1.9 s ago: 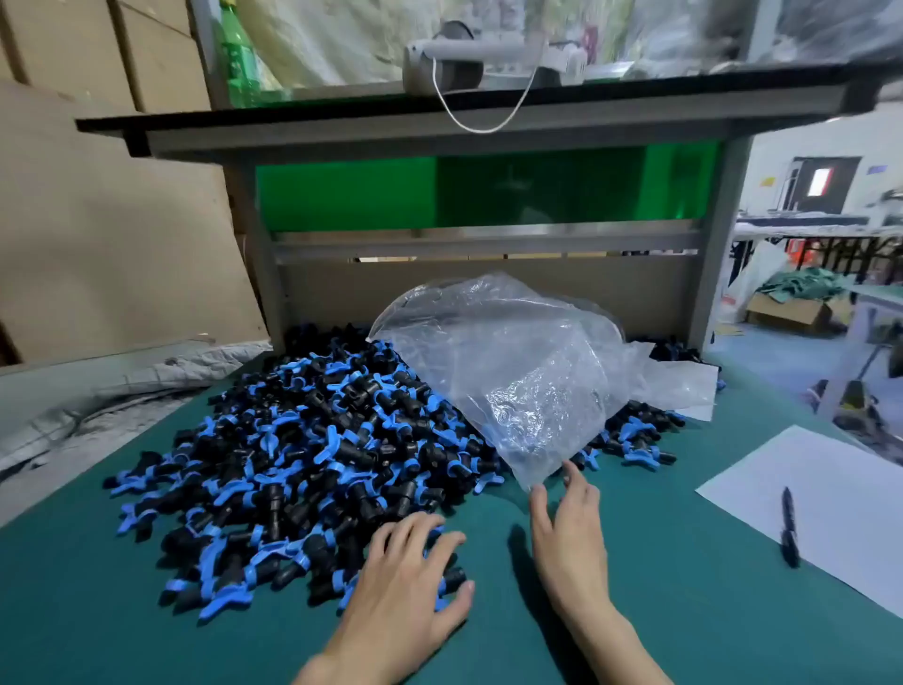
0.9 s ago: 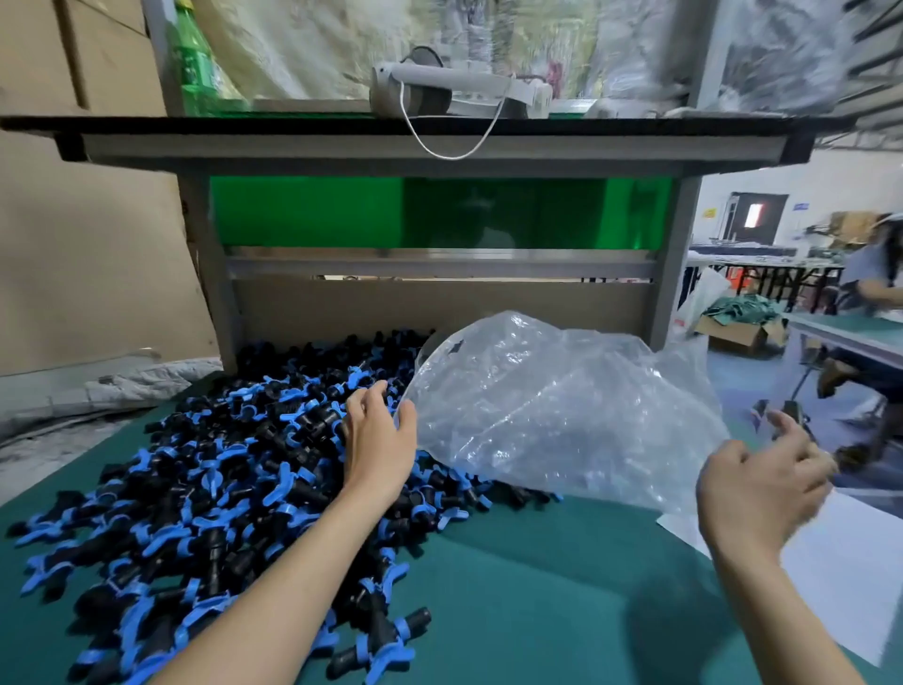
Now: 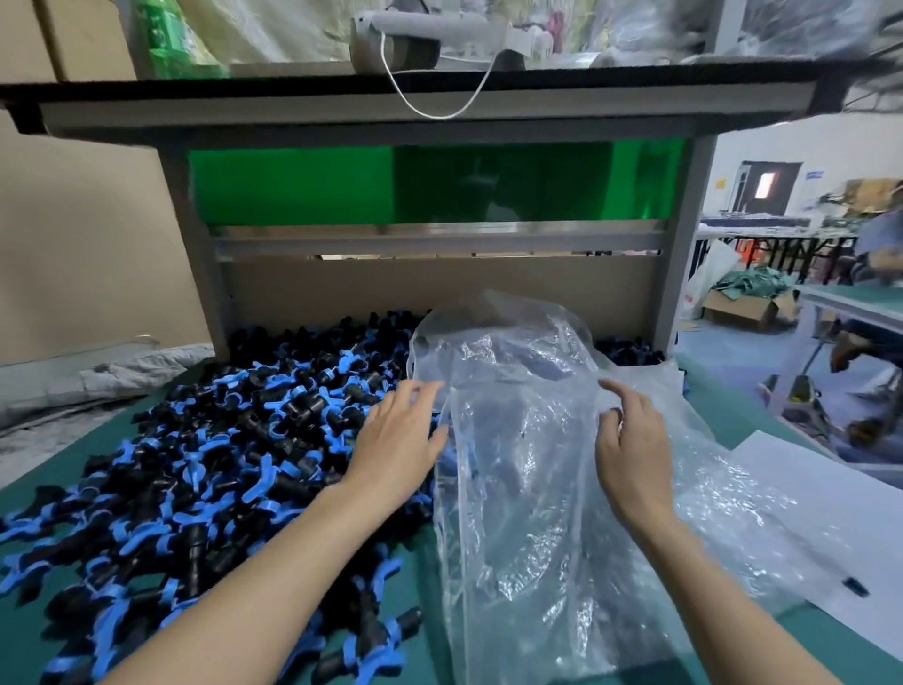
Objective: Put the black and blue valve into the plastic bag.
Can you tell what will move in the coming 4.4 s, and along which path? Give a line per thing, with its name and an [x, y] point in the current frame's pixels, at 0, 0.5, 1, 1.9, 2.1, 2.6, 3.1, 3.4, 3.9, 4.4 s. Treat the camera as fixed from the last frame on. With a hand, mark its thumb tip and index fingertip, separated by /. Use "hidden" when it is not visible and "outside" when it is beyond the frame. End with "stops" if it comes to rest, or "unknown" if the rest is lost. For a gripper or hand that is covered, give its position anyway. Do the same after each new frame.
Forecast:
clear plastic bag: [607, 523] [572, 496] [548, 531] [568, 513] [567, 526] [580, 568] [568, 570] [569, 566] [571, 567] [587, 573]
black and blue valve: hidden hidden hidden hidden hidden [355, 532] [355, 532] [340, 482] [441, 523] [594, 550]
left hand: [445, 420]/[441, 377] [425, 384]/[434, 370] [396, 555]/[393, 504] [363, 540]/[357, 508] [361, 536]/[359, 519] [323, 529]/[325, 490] [335, 539]/[347, 511] [328, 495]/[346, 507] [435, 537]/[437, 517] [376, 504]/[400, 490]
right hand: [615, 412]/[602, 382] [648, 404]/[641, 377] [578, 361]/[564, 323] [464, 514]/[430, 519] [453, 525]/[440, 549] [470, 553]/[400, 552] [452, 501]/[441, 514] [471, 475]/[463, 479] [458, 488]/[448, 490] [460, 497]/[447, 499]

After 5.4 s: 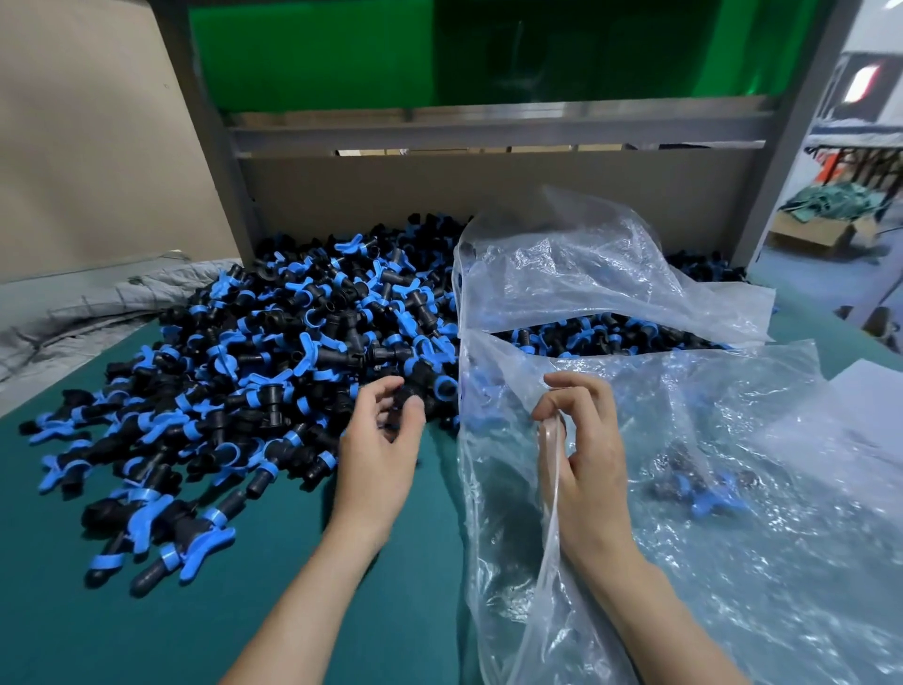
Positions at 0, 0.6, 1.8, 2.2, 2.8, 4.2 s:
black and blue valve: [416, 388] [407, 382] [420, 388] [435, 402] [484, 417] [650, 453]
left hand: [410, 398]/[405, 383] [411, 407]/[440, 393] [423, 417]/[445, 402] [434, 427]/[450, 392] [452, 427]/[461, 412] [399, 429]/[379, 406]
right hand: [552, 416]/[534, 415] [547, 418]/[531, 416] [547, 419]/[531, 416] [547, 419]/[531, 416] [548, 416]/[530, 414] [529, 429]/[514, 430]

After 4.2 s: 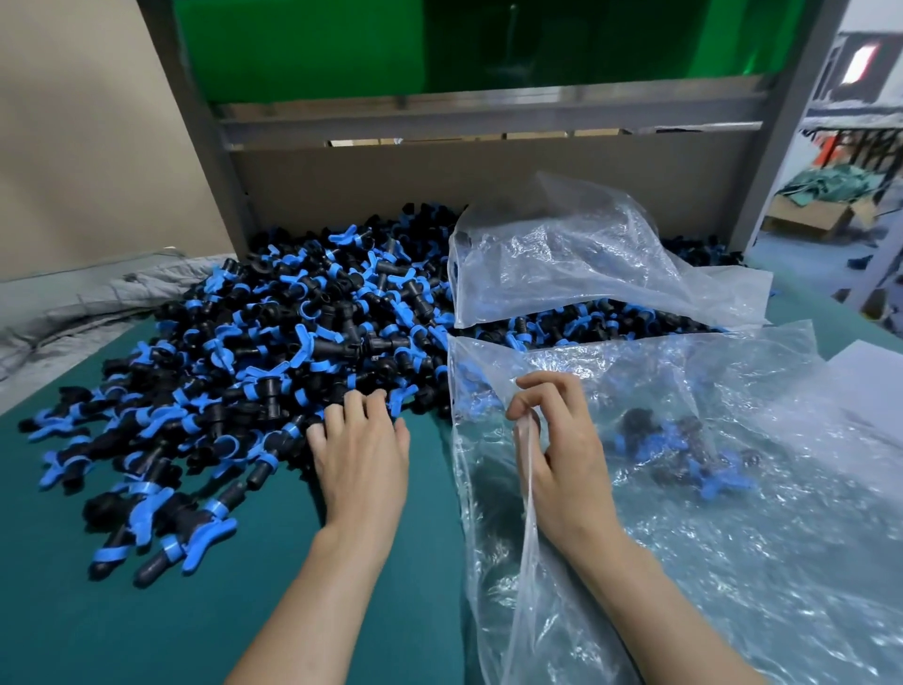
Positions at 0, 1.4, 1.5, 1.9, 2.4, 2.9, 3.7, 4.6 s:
black and blue valve: [374, 405] [387, 380] [393, 385] [385, 379] [431, 381] [454, 410] hidden hidden
black and blue valve: [329, 347] [329, 347] [329, 347] [329, 347] [329, 347] [329, 347] [329, 347] [398, 390]
left hand: [397, 418]/[376, 396] [341, 378]/[359, 388] [344, 380]/[372, 400] [369, 398]/[381, 398] [392, 397]/[402, 385] [412, 395]/[426, 403] [460, 425]/[471, 421] [362, 369]/[382, 392]

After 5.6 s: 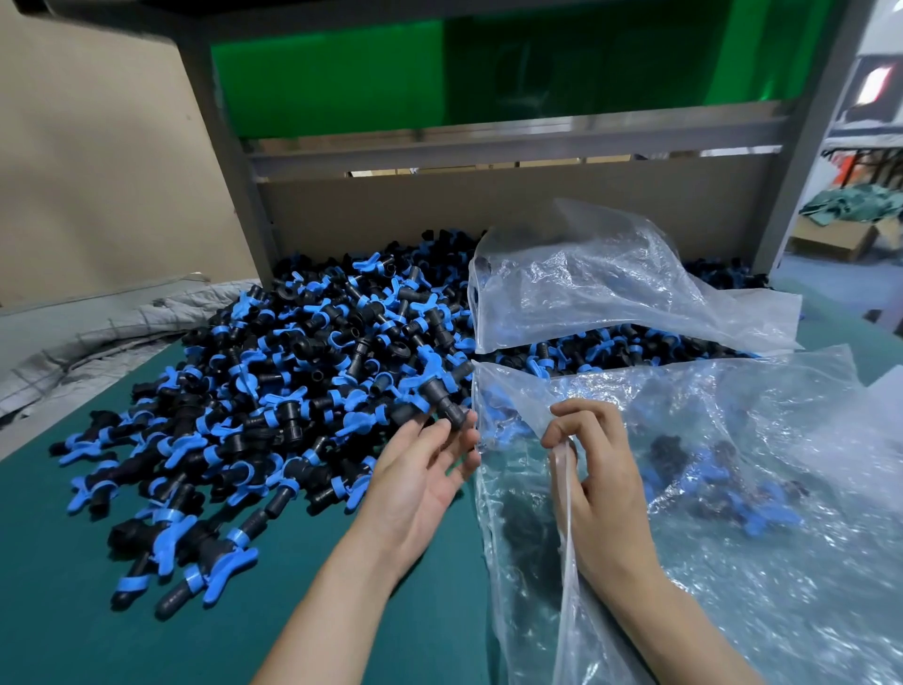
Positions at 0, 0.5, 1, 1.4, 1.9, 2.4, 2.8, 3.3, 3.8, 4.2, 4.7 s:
clear plastic bag: [694, 520] [698, 520] [698, 522] [701, 523] [709, 528] [725, 529] [727, 530] [712, 531] stops
black and blue valve: [436, 394] [459, 397] [461, 402] [461, 404] [470, 414] [549, 468] [618, 516] [712, 580] stops
black and blue valve: [343, 490] [343, 490] [343, 490] [343, 490] [343, 490] [343, 490] [343, 490] [383, 479] [414, 471] [456, 432] [394, 418]
left hand: [450, 424]/[462, 414] [464, 434]/[476, 420] [466, 432]/[475, 435] [460, 420]/[466, 419] [451, 426]/[464, 434] [561, 512]/[566, 525] unknown

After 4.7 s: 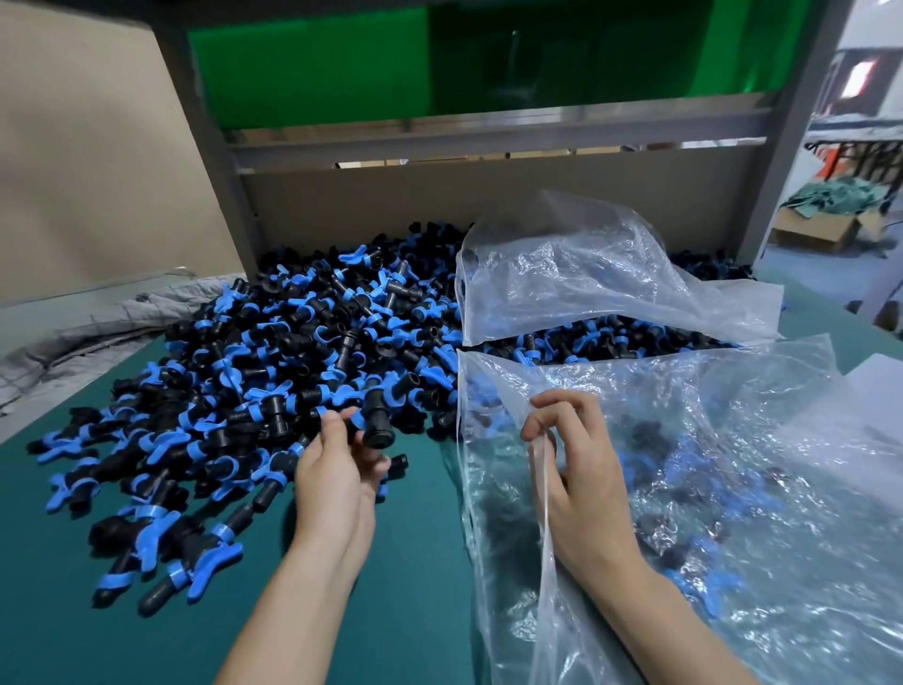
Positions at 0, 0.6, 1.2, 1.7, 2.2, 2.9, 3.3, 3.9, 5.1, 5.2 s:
clear plastic bag: [684, 514] [683, 517] [693, 518] [713, 516] [720, 514] [721, 517] [713, 515] [692, 519] [682, 518] [682, 518]
black and blue valve: [375, 410] [403, 386] [474, 427] [531, 460] [542, 457] [557, 453] hidden hidden hidden hidden
black and blue valve: hidden hidden [361, 478] [361, 478] [361, 478] [361, 478] [361, 478] hidden [462, 407] [464, 409]
left hand: [330, 412]/[357, 413] [408, 430]/[405, 409] [426, 432]/[446, 422] [451, 463]/[470, 448] [508, 449]/[534, 444] [521, 477]/[547, 461] unknown
right hand: [539, 436]/[523, 438] [535, 437]/[521, 439] [545, 432]/[527, 431] [541, 431]/[526, 428] [534, 439]/[520, 434] [542, 430]/[529, 418] [537, 438]/[518, 429] [538, 436]/[519, 436] stops

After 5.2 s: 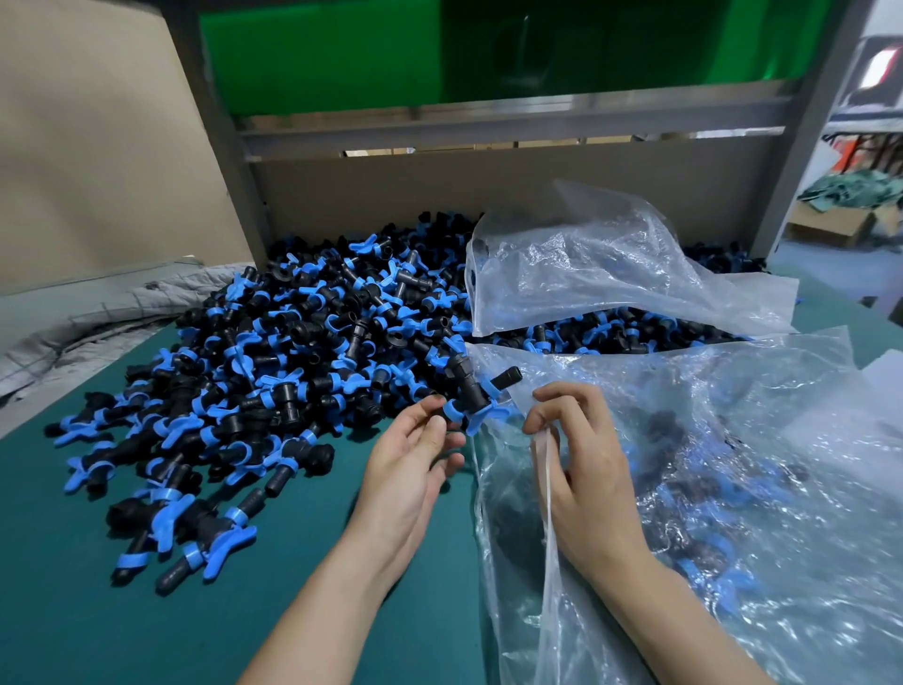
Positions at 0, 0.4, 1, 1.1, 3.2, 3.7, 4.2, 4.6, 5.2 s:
black and blue valve: [476, 398] [442, 384] [453, 394] [456, 402] hidden hidden hidden hidden hidden
left hand: [440, 420]/[446, 402] [423, 425]/[420, 399] [420, 409]/[422, 393] [420, 415]/[425, 399] [445, 403]/[459, 382] [387, 395]/[392, 392] [403, 407]/[406, 419] [404, 402]/[411, 416] [415, 406]/[424, 416]

